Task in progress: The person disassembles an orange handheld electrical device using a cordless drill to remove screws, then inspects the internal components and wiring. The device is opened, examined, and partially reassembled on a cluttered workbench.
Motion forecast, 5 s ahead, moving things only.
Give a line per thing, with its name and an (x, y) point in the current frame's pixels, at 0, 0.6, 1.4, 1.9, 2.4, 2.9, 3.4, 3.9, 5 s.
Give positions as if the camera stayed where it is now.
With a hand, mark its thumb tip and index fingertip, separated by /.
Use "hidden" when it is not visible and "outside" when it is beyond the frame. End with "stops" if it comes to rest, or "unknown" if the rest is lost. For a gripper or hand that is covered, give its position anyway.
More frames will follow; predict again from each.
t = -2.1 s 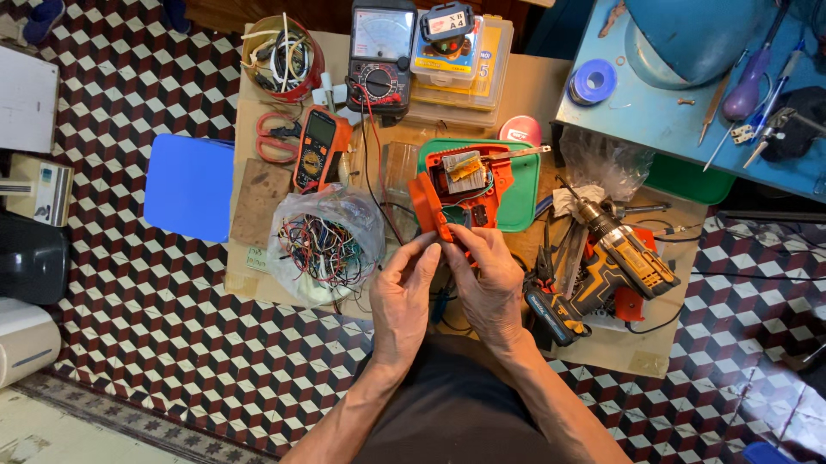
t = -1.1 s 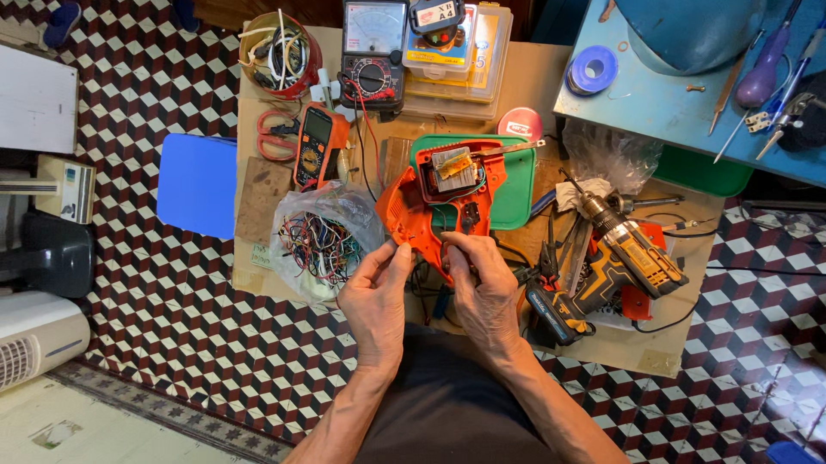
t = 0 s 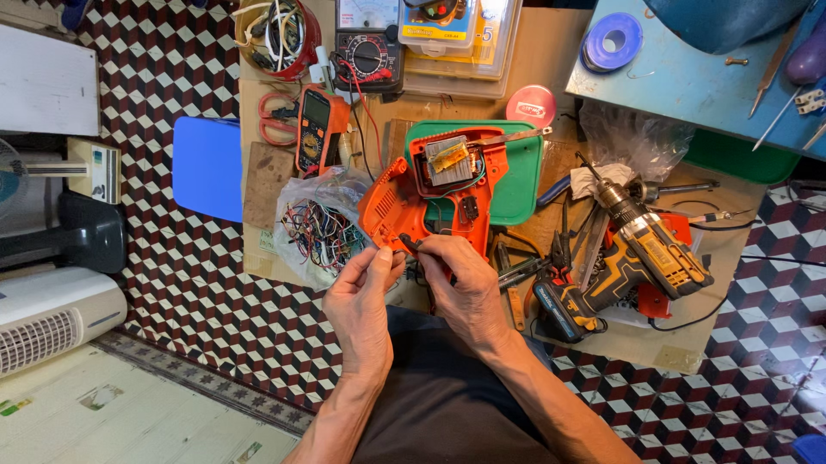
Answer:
small black plastic trigger piece: (409, 242) (410, 245) (494, 203) (495, 204) (482, 205) (473, 207) (475, 207) (470, 203) (478, 200)
right hand: (421, 259)/(422, 243) (416, 257)/(417, 238) (489, 219)/(496, 206) (502, 216)/(503, 198) (485, 218)/(493, 210) (476, 221)/(483, 208) (475, 217)/(490, 205) (469, 212)/(481, 206) (482, 217)/(487, 219)

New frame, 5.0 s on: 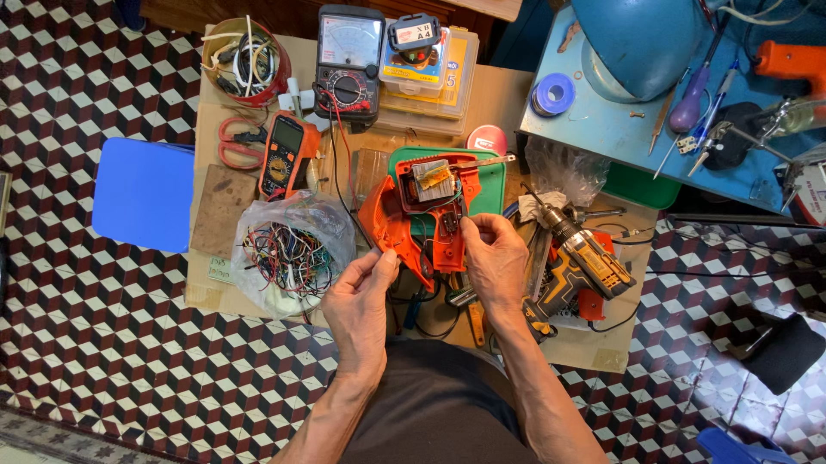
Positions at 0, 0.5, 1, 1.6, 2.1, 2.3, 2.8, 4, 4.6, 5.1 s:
orange plastic casing cover: (388, 224) (388, 223) (389, 224) (386, 221) (389, 217) (390, 216) (393, 213) (407, 241) (472, 215) (492, 227)
left hand: (388, 260)/(386, 252) (387, 258)/(386, 251) (388, 259)/(387, 252) (388, 257)/(387, 251) (389, 255)/(391, 247) (391, 255)/(391, 246) (406, 267)/(369, 222) (429, 277)/(397, 216) (446, 292)/(453, 275) (439, 287)/(447, 275)
right hand: (465, 221)/(466, 224) (461, 229)/(462, 209) (448, 227)/(451, 202) (396, 272)/(406, 234) (407, 248)/(405, 238) (410, 243)/(407, 238) (414, 230)/(410, 229) (448, 262)/(437, 258) (515, 233)/(501, 211) (527, 235)/(516, 217)

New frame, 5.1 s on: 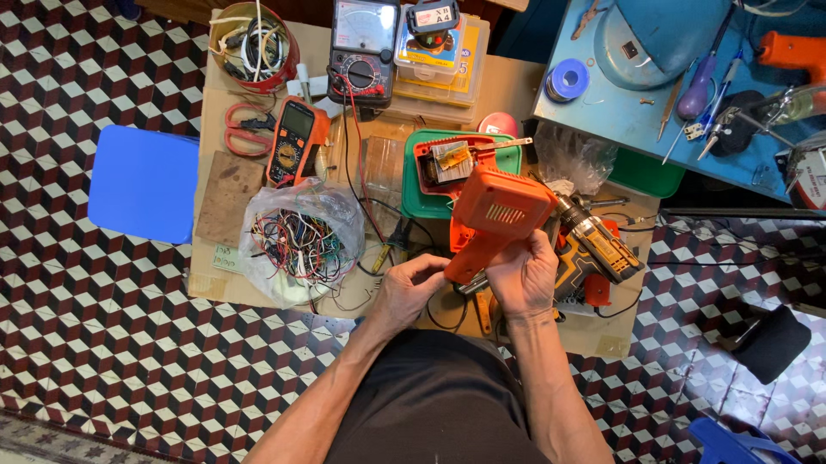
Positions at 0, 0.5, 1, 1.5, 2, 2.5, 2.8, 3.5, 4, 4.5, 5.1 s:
orange plastic casing cover: (497, 217) (494, 215) (498, 215) (496, 209) (495, 211) (582, 240) (603, 238) (631, 180) (617, 368) (598, 318) (598, 323)
open orange soldering gun body with transformer: (453, 165) (453, 165) (453, 165) (453, 165) (453, 165) (453, 165) (453, 165) (453, 165) (453, 165) (453, 165) (472, 172)
black power cord: (447, 326) (447, 328) (444, 328) (445, 328) (436, 310) (451, 302) (469, 299) (474, 311) (504, 317) (495, 307) (474, 317)
left hand: (444, 276)/(452, 264) (449, 277)/(462, 270) (465, 266)/(472, 250) (468, 260)/(475, 247) (472, 259)/(481, 255) (469, 251)/(472, 248) (464, 261)/(466, 238) (454, 264)/(457, 250) (476, 273)/(469, 241) (474, 260)/(465, 236) (487, 250)/(475, 233)
right hand: (530, 224)/(520, 206) (525, 219)/(513, 201) (530, 220)/(515, 201) (543, 214)/(524, 192) (532, 213)/(516, 197) (578, 223)/(563, 205) (595, 218)/(579, 211) (680, 180)/(661, 192) (644, 389)/(630, 389) (600, 341)/(600, 348) (504, 241)/(491, 231)

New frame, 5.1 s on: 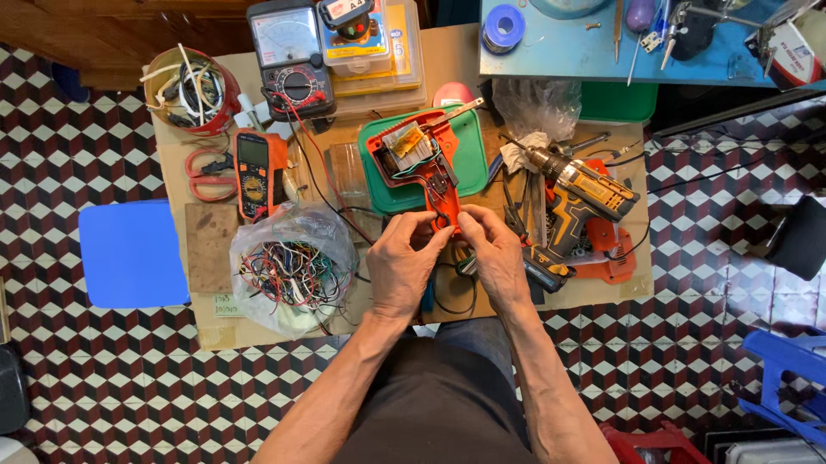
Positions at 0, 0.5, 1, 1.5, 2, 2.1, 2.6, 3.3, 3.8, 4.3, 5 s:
left hand: (449, 230)/(433, 216) (448, 228)/(433, 227) (448, 231)/(435, 222) (437, 229)/(438, 219) (439, 226)/(450, 227) (439, 226)/(450, 228) (438, 227)/(448, 226) (429, 226)/(424, 216) (417, 170)/(390, 131) (421, 161)/(406, 113) (420, 161)/(407, 114)
right hand: (466, 215)/(455, 208) (455, 217)/(452, 216) (455, 217)/(450, 217) (454, 214)/(447, 215) (453, 214)/(447, 216) (452, 214)/(445, 215) (452, 213)/(448, 215) (457, 215)/(453, 215) (453, 166)/(455, 169) (441, 167)/(446, 175) (449, 175)/(447, 180)

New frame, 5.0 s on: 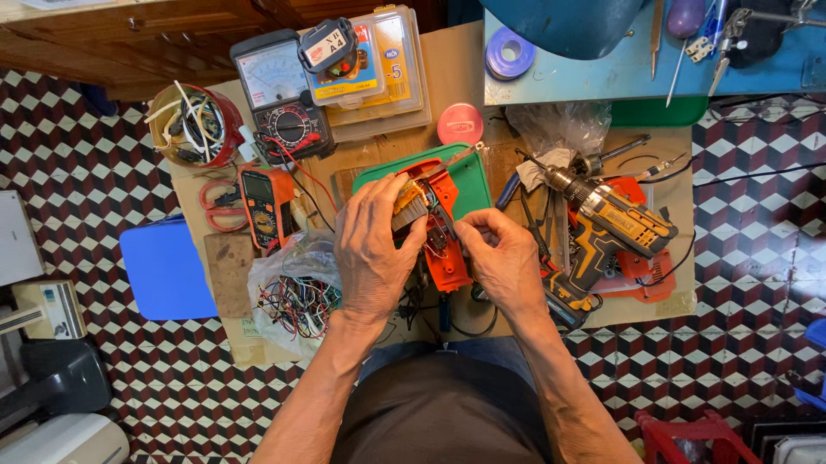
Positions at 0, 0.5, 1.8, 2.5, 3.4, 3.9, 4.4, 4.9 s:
black power cord: (458, 329) (458, 329) (458, 329) (431, 300) (474, 282) (481, 274) stops
left hand: (421, 219)/(400, 177) (418, 220)/(399, 175) (384, 252)/(330, 209) (411, 258)/(410, 242) (428, 250)/(413, 237) (433, 255)/(412, 240) (446, 276)/(410, 241) (448, 276)/(408, 250)
right hand: (458, 226)/(458, 227) (451, 218)/(456, 218) (442, 196)/(452, 203) (409, 313)/(415, 290) (473, 302)/(478, 295) (481, 291)/(484, 289) (484, 289)/(488, 289) (484, 298)/(479, 296)

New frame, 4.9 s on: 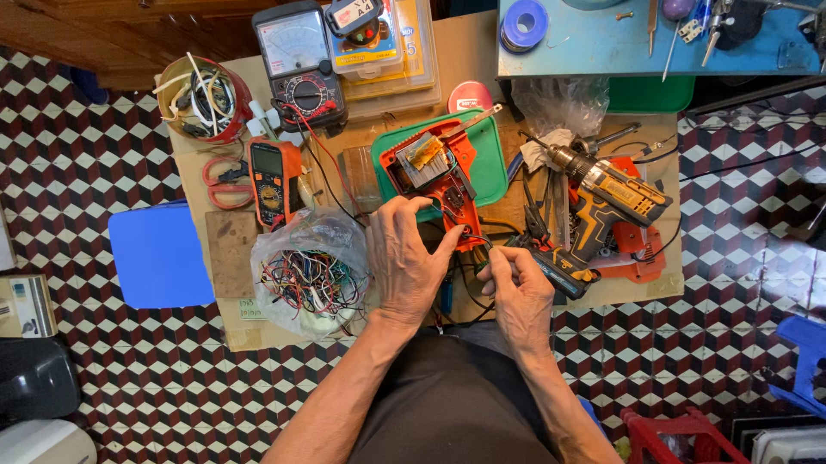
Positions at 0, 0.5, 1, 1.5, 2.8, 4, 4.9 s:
black power cord: (487, 242) (480, 245) (476, 246) (473, 268) (453, 279) (459, 269) (452, 274)
left hand: (461, 231)/(424, 202) (461, 228)/(431, 223) (457, 224)/(472, 224) (449, 220)/(469, 229) stops
right hand: (493, 255)/(487, 256) (488, 240)/(489, 236) (485, 242)/(486, 235) (488, 248)/(490, 241) (478, 256)/(464, 261) (467, 265)/(458, 268) (471, 262)/(456, 270)

